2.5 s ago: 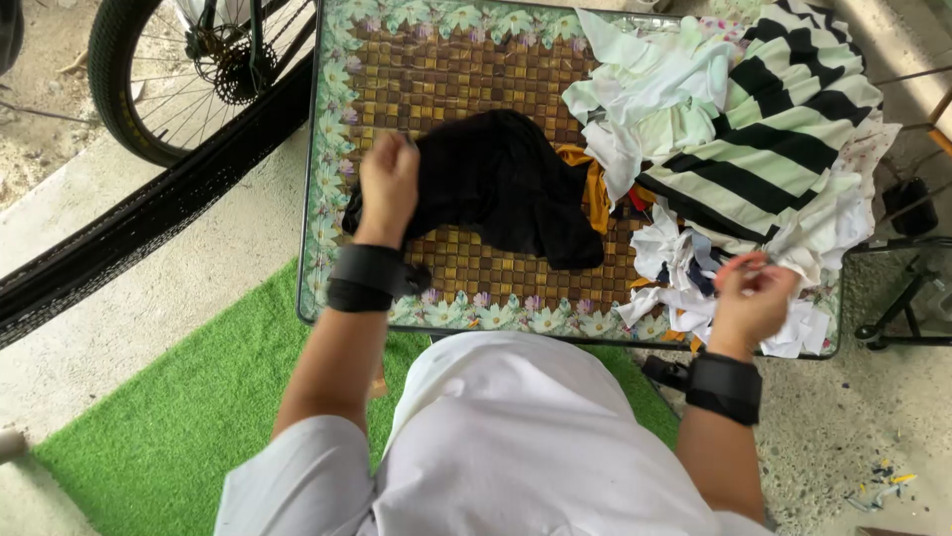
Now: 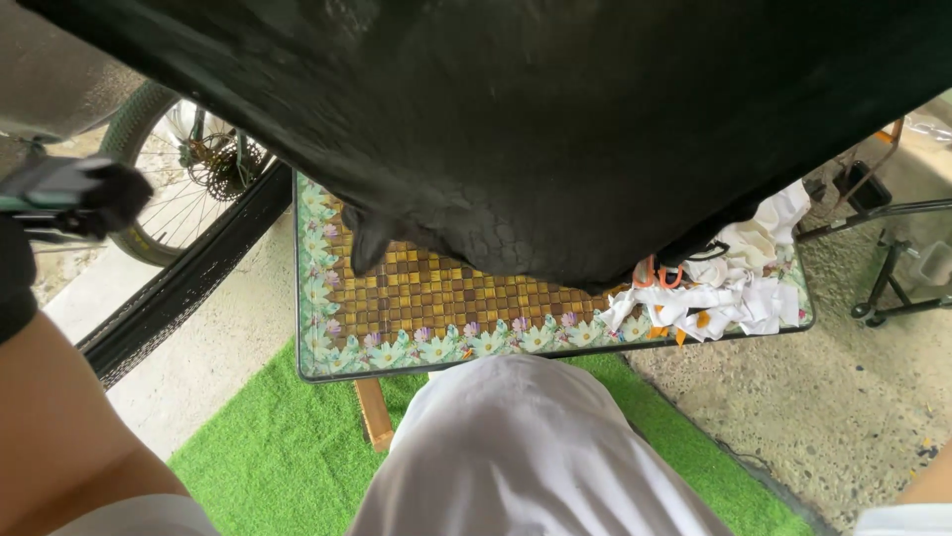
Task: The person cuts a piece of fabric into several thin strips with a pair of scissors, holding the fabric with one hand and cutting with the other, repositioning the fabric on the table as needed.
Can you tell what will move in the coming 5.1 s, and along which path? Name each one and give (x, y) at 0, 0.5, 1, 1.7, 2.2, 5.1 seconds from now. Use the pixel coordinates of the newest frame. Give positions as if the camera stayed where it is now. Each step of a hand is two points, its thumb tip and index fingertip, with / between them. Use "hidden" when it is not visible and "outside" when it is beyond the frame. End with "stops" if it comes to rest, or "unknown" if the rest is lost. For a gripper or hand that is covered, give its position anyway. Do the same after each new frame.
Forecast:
black T-shirt: hidden hidden (478, 108) (518, 151) (510, 101) (833, 31)

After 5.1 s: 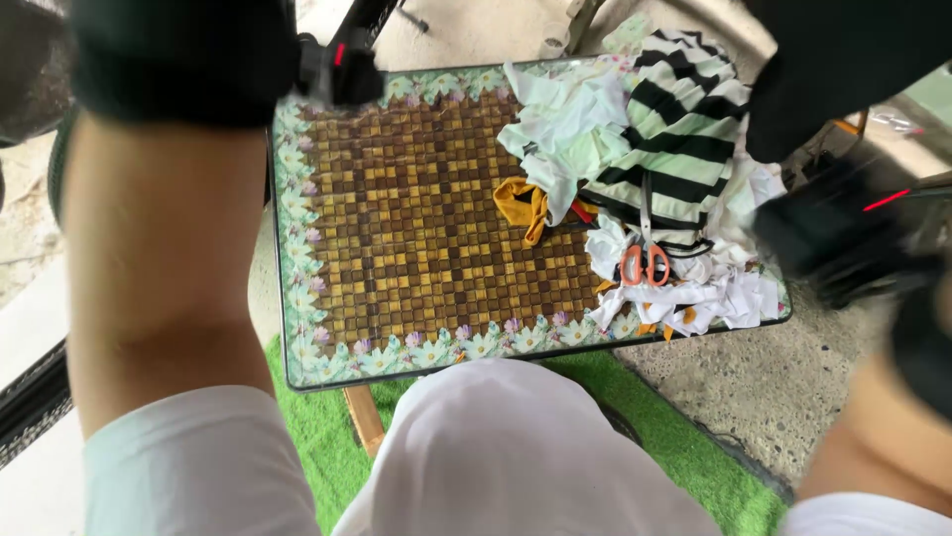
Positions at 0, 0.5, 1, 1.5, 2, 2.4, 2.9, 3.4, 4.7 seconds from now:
black T-shirt: (848, 60) (586, 194) (561, 170) (552, 167) (556, 162) (560, 157) (555, 156) (570, 164) (566, 167)
orange-handled scissors: (646, 247) (646, 247) (646, 247) (631, 223) (646, 240) (638, 235) (714, 269) (606, 254) (520, 280)
right hand: (650, 204)/(652, 148) (455, 334)/(444, 330) (538, 262)/(537, 252) (632, 239)/(645, 239) (655, 244)/(676, 241) (637, 249)/(665, 238) (701, 274)/(712, 278) (621, 279)/(641, 288) (548, 300)/(546, 283)

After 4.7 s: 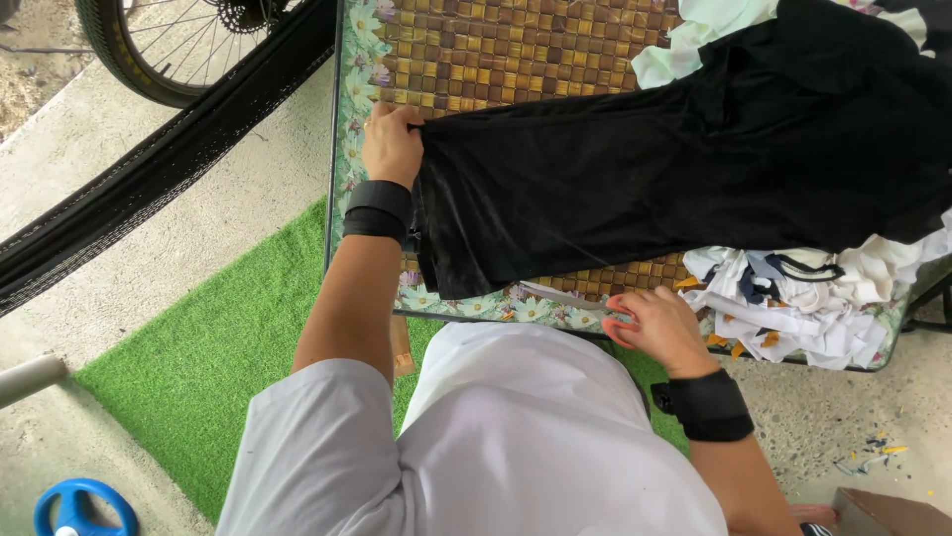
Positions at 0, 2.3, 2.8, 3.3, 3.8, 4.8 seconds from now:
black T-shirt: (692, 164) hidden hidden (802, 3) (645, 134) (654, 191)
orange-handled scissors: (592, 307) hidden hidden hidden (842, 281) (552, 341)

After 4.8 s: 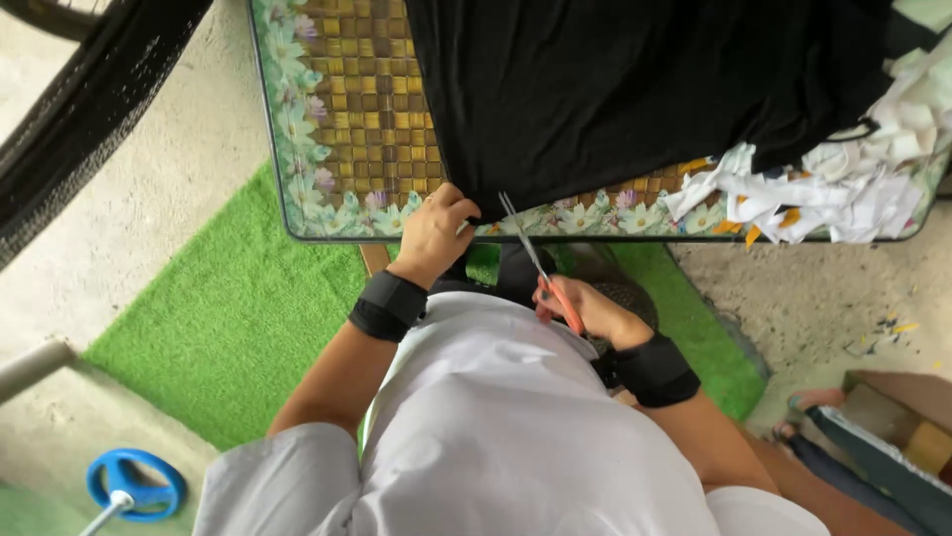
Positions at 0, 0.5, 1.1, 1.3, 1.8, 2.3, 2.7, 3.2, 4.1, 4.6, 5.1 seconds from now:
black T-shirt: (640, 89) (619, 102) (615, 105) (612, 105) (620, 108) (619, 113) (617, 108) (612, 110) (617, 106) (620, 87) (614, 72)
orange-handled scissors: (543, 272) (520, 279) (521, 257) (516, 254) (518, 254) (519, 266) (518, 263) (509, 242) (494, 231) (488, 220) (478, 198)
left hand: (471, 226)/(474, 216) (467, 228)/(474, 218) (463, 228)/(474, 215) (466, 231)/(475, 221) (467, 232)/(476, 221) (468, 232)/(481, 224) (466, 234)/(480, 225) (465, 235)/(477, 227) (469, 227)/(433, 130) stops
right hand: (540, 298)/(539, 300) (513, 299)/(519, 307) (515, 274)/(518, 285) (506, 267)/(513, 288) (509, 268)/(522, 292) (511, 275)/(518, 298) (511, 276)/(523, 302) (499, 256)/(509, 280) (487, 244)/(493, 270) (479, 229)/(486, 260) (466, 206)/(476, 238)

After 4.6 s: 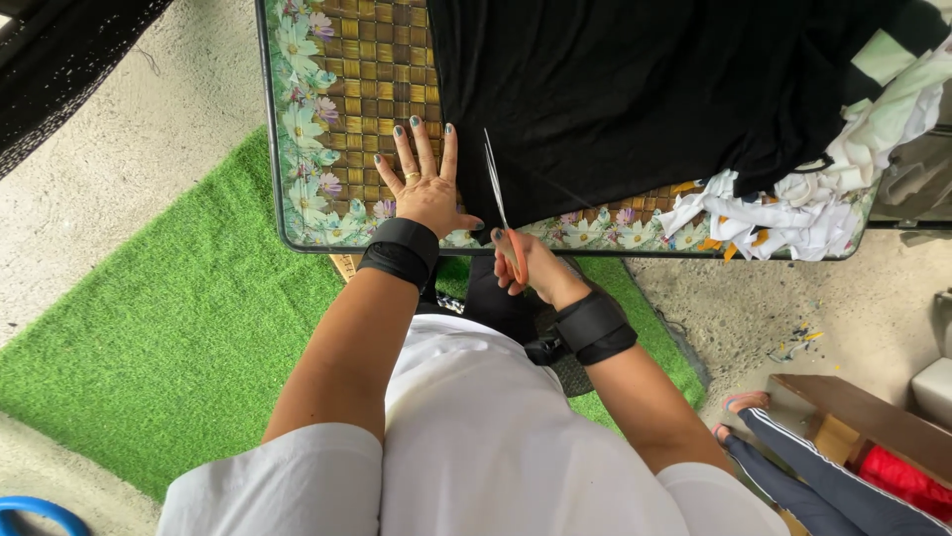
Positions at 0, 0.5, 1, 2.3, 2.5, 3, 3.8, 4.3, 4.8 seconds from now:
black T-shirt: (640, 97) (638, 82) (637, 67) (637, 10) (639, 4) outside outside stops
orange-handled scissors: (504, 219) (496, 197) (492, 172) (471, 84) (470, 86) (464, 48) outside outside outside
right hand: (497, 228)/(498, 260) (486, 204)/(490, 238) (482, 177)/(486, 212) (458, 88)/(468, 132) (457, 89)/(469, 133) (451, 48)/(461, 99) outside/(455, 37) outside/(462, 49) outside/(453, 22)

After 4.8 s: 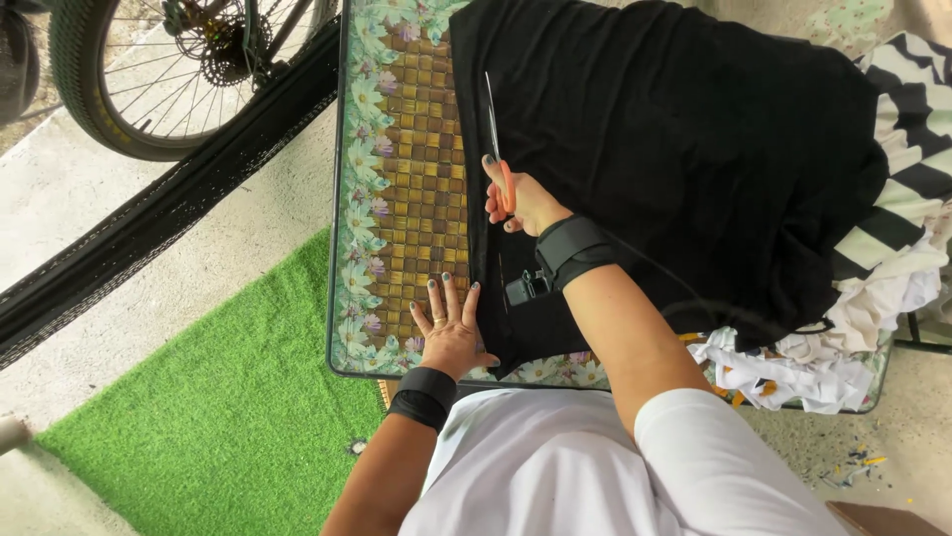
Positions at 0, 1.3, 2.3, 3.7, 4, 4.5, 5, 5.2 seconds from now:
black T-shirt: (662, 176) (669, 211) (671, 187) (665, 175) (667, 187) (666, 181) (668, 175) (664, 171)
orange-handled scissors: (498, 156) (596, 257) (526, 217) (503, 187) (497, 157) (493, 138) (485, 103) (484, 105)
left hand: (494, 364)/(474, 282) (480, 321)/(490, 287) (509, 341)/(490, 282) stops
right hand: (487, 156)/(492, 196) (581, 270)/(598, 297) (519, 217)/(523, 256) (497, 190)/(499, 231) (490, 156)/(488, 200) (484, 143)/(490, 185) (476, 108)/(487, 152) (471, 103)/(487, 146)

